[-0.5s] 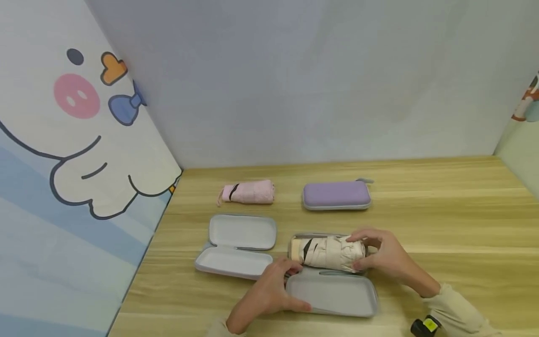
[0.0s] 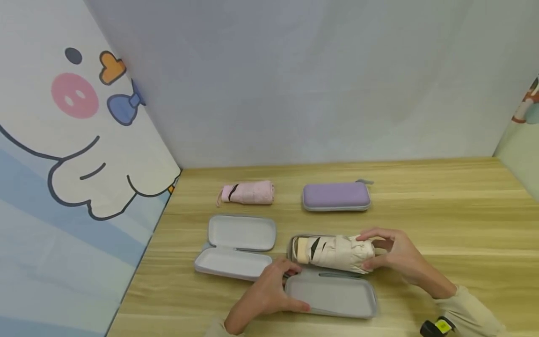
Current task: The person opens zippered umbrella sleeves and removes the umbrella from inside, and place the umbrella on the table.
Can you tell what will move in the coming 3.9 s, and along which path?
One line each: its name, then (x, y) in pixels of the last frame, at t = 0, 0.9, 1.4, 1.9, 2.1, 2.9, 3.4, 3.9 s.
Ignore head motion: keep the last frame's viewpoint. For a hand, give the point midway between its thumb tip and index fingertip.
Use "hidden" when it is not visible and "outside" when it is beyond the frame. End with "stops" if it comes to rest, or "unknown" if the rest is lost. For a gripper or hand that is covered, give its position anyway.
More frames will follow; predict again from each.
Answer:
cream folded umbrella: (336, 253) (371, 254) (399, 253) (419, 259) (427, 264) (440, 277) (433, 278) (433, 278)
right hand: (352, 248) (389, 248) (416, 249) (436, 255) (442, 258) (452, 267) (446, 265) (445, 267)

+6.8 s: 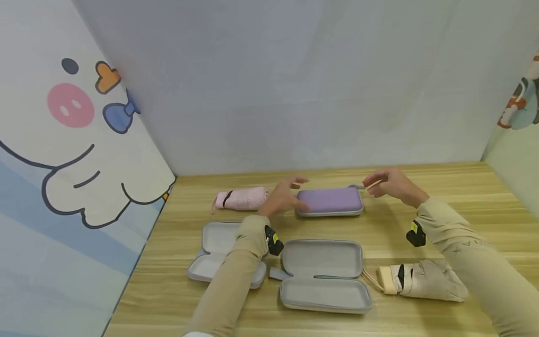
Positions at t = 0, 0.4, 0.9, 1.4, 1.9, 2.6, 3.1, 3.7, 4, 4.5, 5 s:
left hand: (304, 193) (304, 200) (305, 201) stops
right hand: (359, 186) (351, 189) (346, 186) (339, 184) (340, 184) (347, 186) (347, 186) (350, 186) (352, 188) (357, 194) (359, 198)

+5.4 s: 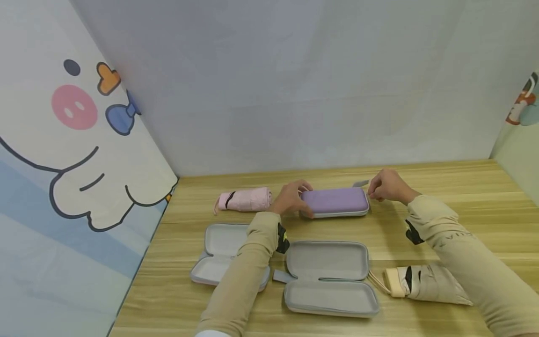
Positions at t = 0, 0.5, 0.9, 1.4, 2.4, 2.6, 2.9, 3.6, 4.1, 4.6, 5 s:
right hand: (362, 195) (362, 195) (363, 196) (363, 197) (365, 201) (365, 202) (365, 203) (366, 207) (365, 209) (363, 212) (362, 213)

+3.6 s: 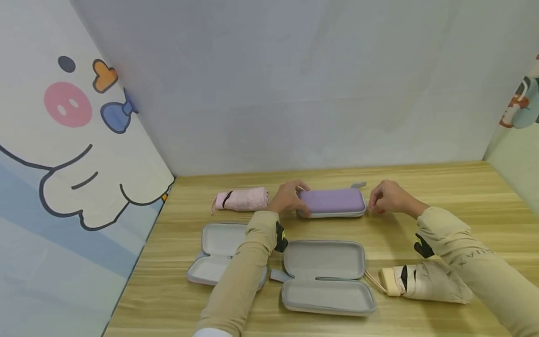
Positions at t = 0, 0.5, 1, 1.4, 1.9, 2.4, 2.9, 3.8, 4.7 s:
right hand: (363, 208) (362, 210) (360, 213) (359, 214) (357, 216) (352, 216) (349, 217) (342, 218) (331, 218)

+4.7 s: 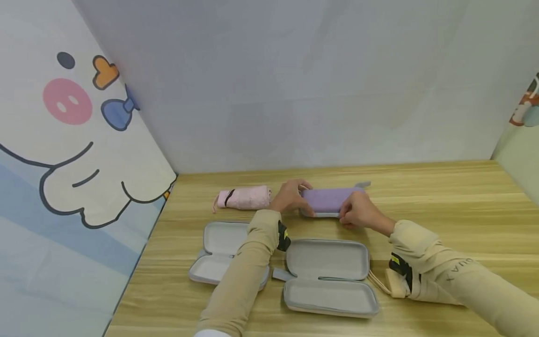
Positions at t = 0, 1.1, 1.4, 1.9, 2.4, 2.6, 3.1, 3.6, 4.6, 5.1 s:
right hand: (335, 217) (330, 217) (328, 217) (324, 217) (321, 217) (320, 217) (317, 218) (320, 217) stops

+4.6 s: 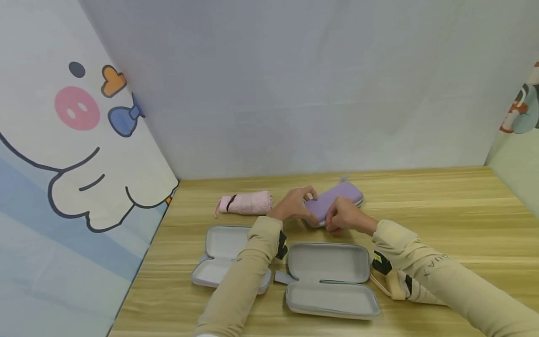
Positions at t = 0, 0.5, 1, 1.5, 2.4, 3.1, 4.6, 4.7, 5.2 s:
purple zippered umbrella case: (333, 203) (332, 203) (330, 202) (329, 201) (326, 199) (320, 197) stops

